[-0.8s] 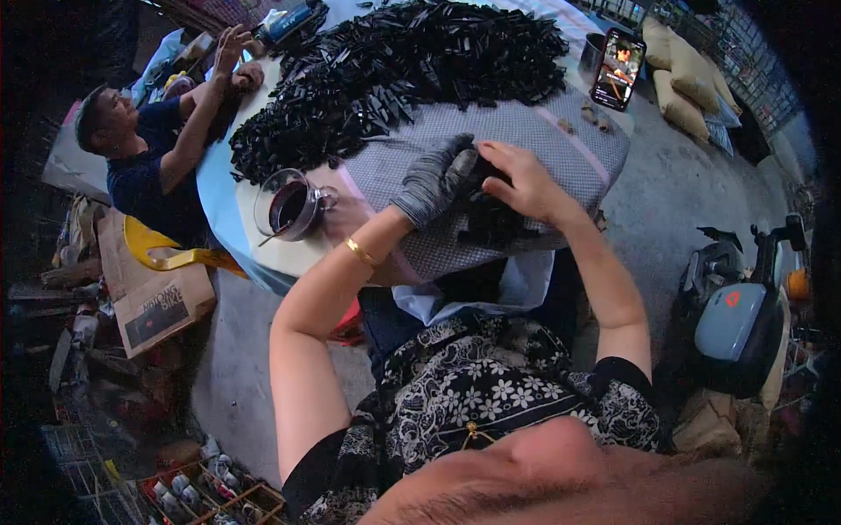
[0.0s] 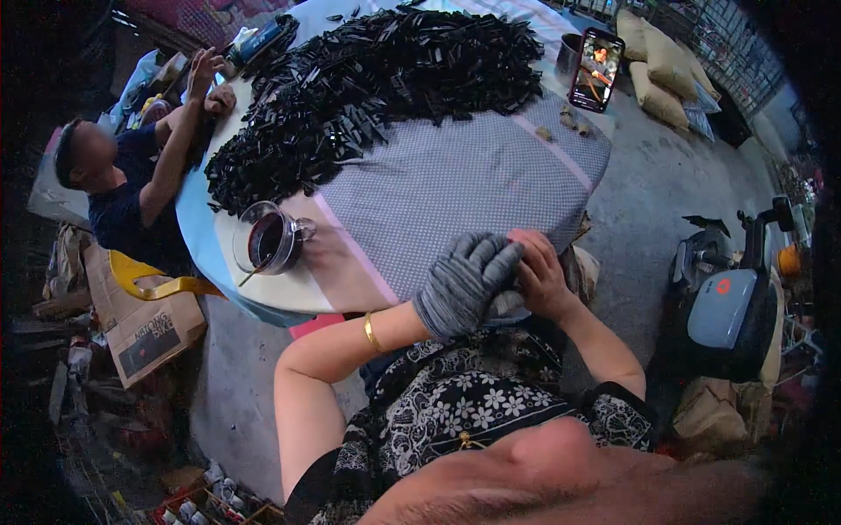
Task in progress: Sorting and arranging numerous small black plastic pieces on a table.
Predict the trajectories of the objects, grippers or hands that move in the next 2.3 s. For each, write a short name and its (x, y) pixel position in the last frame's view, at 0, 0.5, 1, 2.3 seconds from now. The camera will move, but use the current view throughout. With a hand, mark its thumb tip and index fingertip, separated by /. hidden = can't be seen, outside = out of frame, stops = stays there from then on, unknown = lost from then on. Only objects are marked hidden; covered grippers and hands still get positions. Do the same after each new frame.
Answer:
white sack: (506, 312) (506, 312) (458, 312) (443, 324)
left hand: (509, 299)/(517, 245) (493, 301)/(507, 287) (494, 324)/(505, 309) (329, 310)/(325, 300)
right hand: (506, 279)/(506, 254) (497, 303)/(500, 279) (493, 338)/(495, 332) (304, 227)/(307, 237)

